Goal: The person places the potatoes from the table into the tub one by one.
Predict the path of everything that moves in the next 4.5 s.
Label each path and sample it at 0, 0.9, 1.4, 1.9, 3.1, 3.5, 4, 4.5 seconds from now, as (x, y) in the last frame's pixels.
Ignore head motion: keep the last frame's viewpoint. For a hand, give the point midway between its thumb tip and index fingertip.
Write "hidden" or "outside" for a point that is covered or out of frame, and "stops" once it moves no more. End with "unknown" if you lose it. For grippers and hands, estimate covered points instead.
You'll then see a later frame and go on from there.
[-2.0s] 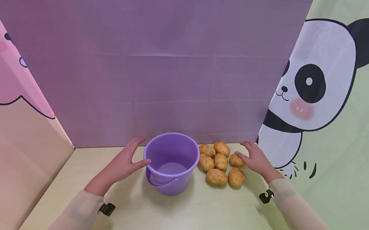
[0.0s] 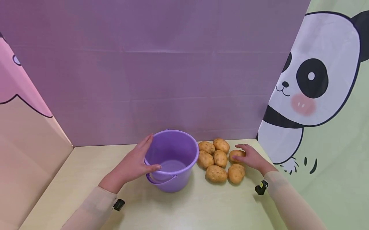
small yellow-brown potato: (237, 157) (237, 156) (238, 152) (238, 146) (222, 134) (216, 132) (206, 131) (196, 134)
right hand: (227, 151) (226, 152) (227, 148) (226, 144) (210, 134) (204, 133) (195, 132) (185, 135)

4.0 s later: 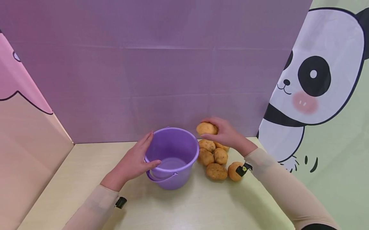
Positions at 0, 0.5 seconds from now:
small yellow-brown potato: (206, 130) (197, 132)
right hand: (195, 130) (185, 133)

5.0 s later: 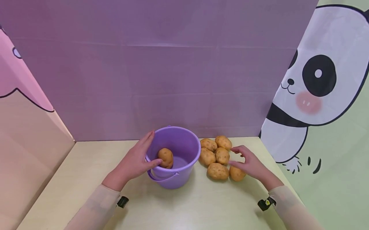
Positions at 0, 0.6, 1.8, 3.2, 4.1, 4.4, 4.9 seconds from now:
round yellow-brown potato: (238, 172) (238, 172) (237, 171) (239, 162) (232, 148) (228, 144) (221, 138)
right hand: (223, 155) (227, 161) (225, 169) (228, 159) (221, 145) (217, 142) (210, 137)

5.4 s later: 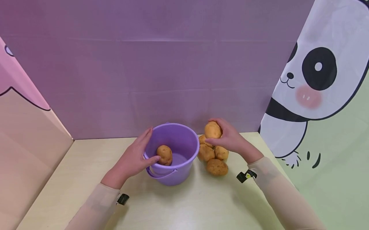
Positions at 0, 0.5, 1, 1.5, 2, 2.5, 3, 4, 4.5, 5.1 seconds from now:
round yellow-brown potato: (213, 131) (204, 130) (197, 129) (191, 129) (185, 129) (181, 130) (179, 130) (163, 163) stops
right hand: (201, 131) (193, 130) (186, 130) (180, 129) (175, 130) (170, 131) (168, 131) (167, 131) (169, 132) (183, 131)

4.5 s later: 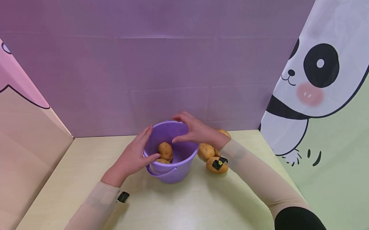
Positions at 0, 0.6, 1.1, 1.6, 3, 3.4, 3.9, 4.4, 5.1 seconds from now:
right hand: (168, 130) (183, 129) (199, 137) (207, 145) (208, 160) (206, 161) stops

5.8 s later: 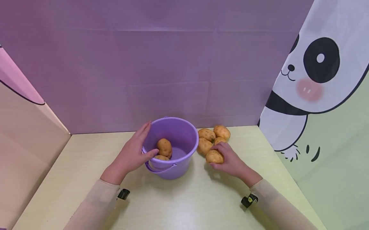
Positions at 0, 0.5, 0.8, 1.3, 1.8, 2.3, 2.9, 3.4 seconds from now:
large oval potato: (215, 157) (216, 153) (216, 151) (216, 146) (215, 139) (213, 134) (207, 130) (201, 127)
right hand: (204, 156) (205, 152) (205, 150) (205, 145) (205, 139) (202, 134) (196, 130) (190, 128)

